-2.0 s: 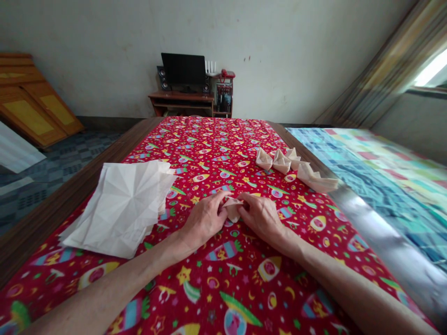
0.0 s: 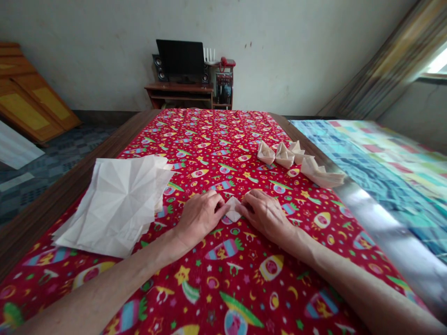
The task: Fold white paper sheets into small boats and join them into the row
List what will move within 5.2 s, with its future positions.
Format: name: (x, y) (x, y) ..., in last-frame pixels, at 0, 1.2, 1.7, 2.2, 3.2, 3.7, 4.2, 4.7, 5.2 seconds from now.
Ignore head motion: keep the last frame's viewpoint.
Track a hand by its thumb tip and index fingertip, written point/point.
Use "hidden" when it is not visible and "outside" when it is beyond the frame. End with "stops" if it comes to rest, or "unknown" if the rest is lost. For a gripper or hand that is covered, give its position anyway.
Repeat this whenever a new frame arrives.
small folded white paper boat: (233, 208) (235, 201) (229, 199) (225, 200) stops
left hand: (229, 206)/(220, 209) (229, 204)/(230, 201) (225, 207)/(223, 210) (219, 207)/(218, 210) (217, 200)/(212, 203) (216, 199)/(212, 203) (217, 200)/(213, 201) (221, 201)/(213, 200) (217, 193)/(217, 195)
right hand: (239, 206)/(244, 210) (232, 210)/(241, 220) (235, 210)/(234, 210) (232, 210)/(231, 210) (232, 200)/(236, 205) (231, 198)/(235, 203) (228, 201)/(235, 201) (230, 201)/(236, 199) (233, 202)/(237, 201)

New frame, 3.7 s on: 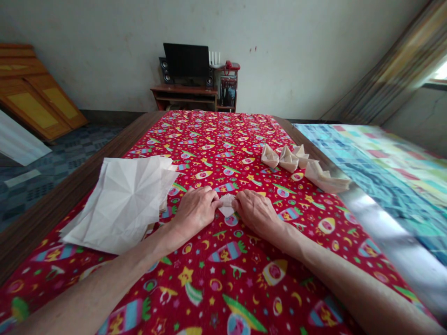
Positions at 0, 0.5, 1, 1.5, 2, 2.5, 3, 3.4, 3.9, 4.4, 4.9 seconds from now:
small folded white paper boat: (227, 205) (227, 205) (228, 204) (227, 204) (232, 208) (231, 207) (232, 195) (231, 194) (235, 199) (238, 200) (234, 201)
left hand: (220, 201)/(216, 204) (221, 202)/(216, 203) (225, 204)/(217, 201) (221, 195)/(220, 197) (230, 201)/(230, 202) (229, 197)/(231, 200) (220, 185)/(219, 189) (210, 188)/(209, 192) (213, 203)/(233, 194) (232, 219)/(239, 203) (226, 218)/(233, 203)
right hand: (234, 201)/(239, 206) (232, 203)/(239, 204) (234, 203)/(239, 201) (236, 205)/(240, 204) (236, 200)/(235, 202) (237, 200)/(235, 205) (247, 189)/(247, 198) (253, 189)/(254, 197) (251, 195)/(251, 199) (251, 198)/(246, 194) (245, 224)/(237, 206)

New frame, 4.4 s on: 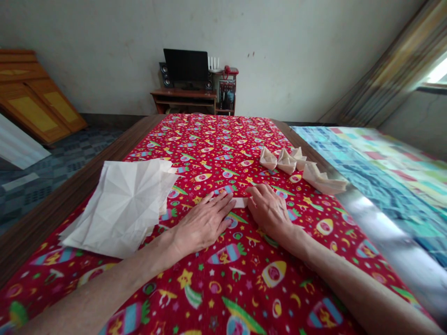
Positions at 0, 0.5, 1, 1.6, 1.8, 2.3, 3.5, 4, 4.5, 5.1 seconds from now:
small folded white paper boat: (237, 202) (234, 203) (230, 203) (227, 198) (224, 192) (221, 205) (229, 209) (234, 207) (275, 148) (271, 155)
left hand: (232, 222)/(239, 205) (225, 220)/(233, 205) (210, 211)/(216, 204) (216, 197)/(222, 186) (214, 189)/(210, 174) (219, 202)/(221, 201) (230, 205)/(230, 214) (231, 203)/(237, 209) (226, 206)/(232, 207) (223, 208)/(232, 211)
right hand: (250, 200)/(246, 196) (245, 226)/(236, 208) (251, 220)/(242, 210) (246, 204)/(245, 207) (242, 204)/(243, 208) (230, 215)/(234, 212) (241, 206)/(237, 202) (241, 203)/(238, 206) (281, 144)/(280, 148) (279, 146)/(279, 150)

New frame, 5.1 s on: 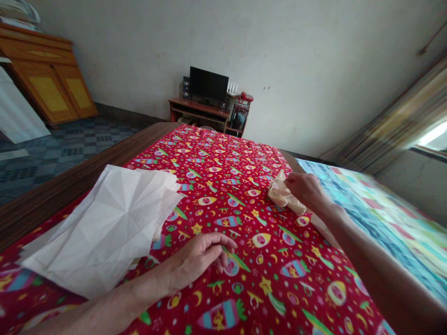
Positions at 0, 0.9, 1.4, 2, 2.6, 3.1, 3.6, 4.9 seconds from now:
creased white paper sheet: (116, 219) (116, 219) (116, 219) (116, 219) (114, 208) (125, 215) (171, 194) (227, 238)
creased white paper sheet with faint writing: hidden hidden hidden hidden hidden hidden (72, 252) (129, 234)
left hand: (226, 248)/(234, 251) (227, 249)/(235, 254) (228, 251)/(235, 255) (216, 242)/(228, 246) (151, 246)/(148, 208) (121, 236)/(96, 260) (185, 241)/(196, 232) (143, 310)/(173, 275)
right hand: (289, 182)/(288, 185) (282, 190)/(283, 196) (284, 189)/(286, 196) (253, 245)/(258, 257) (254, 245)/(260, 256) (255, 244)/(259, 257) (255, 244)/(260, 256) (252, 256)/(243, 255)

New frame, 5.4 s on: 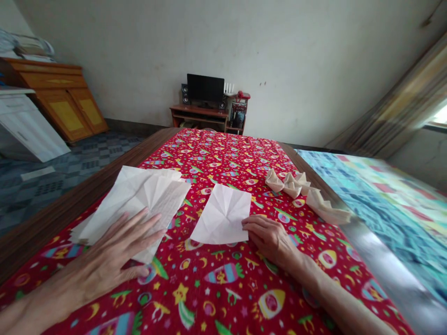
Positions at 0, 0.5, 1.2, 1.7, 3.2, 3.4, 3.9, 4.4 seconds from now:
creased white paper sheet: (224, 216) (225, 215) (225, 215) (227, 229) (231, 215) stops
creased white paper sheet with faint writing: (154, 209) (141, 203) (129, 210) stops
left hand: (150, 264)/(165, 232) (155, 230)/(166, 229) (194, 228)/(214, 218) (205, 242)/(216, 243) (217, 228)/(229, 222) (220, 238)/(231, 225) (221, 238)/(231, 225) (225, 239)/(233, 225)
right hand: (250, 231)/(242, 231) (249, 231)/(241, 231) (254, 231)/(244, 230) (260, 244)/(253, 246) (248, 229)/(257, 235) stops

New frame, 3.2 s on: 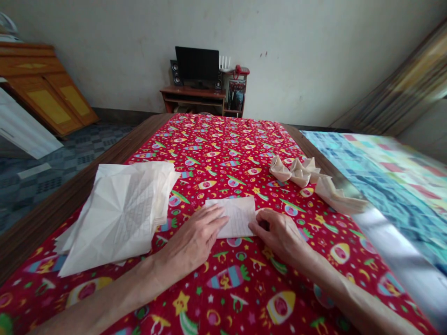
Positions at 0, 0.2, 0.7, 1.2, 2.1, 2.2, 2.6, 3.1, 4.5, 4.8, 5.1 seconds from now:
creased white paper sheet: (233, 217) (233, 218) (233, 217) (233, 216) (231, 214) (230, 215) (232, 218) (230, 218) (222, 218) (227, 227) (227, 223)
left hand: (218, 227)/(231, 219) (222, 237)/(233, 223) (223, 238)/(233, 222) (228, 239)/(236, 222) (237, 252)/(248, 231) (235, 247)/(246, 226) (224, 233)/(229, 210) (208, 231)/(218, 209) (202, 218)/(220, 212) (204, 237)/(218, 238) (208, 232)/(216, 232)
right hand: (252, 225)/(262, 231) (253, 225)/(263, 232) (252, 223)/(262, 230) (252, 223)/(262, 231) (241, 247)/(234, 217) (241, 244)/(235, 213) (240, 250)/(236, 217) (255, 270)/(246, 234) (243, 234)/(230, 233) (251, 235)/(241, 235) (247, 235)/(241, 235)

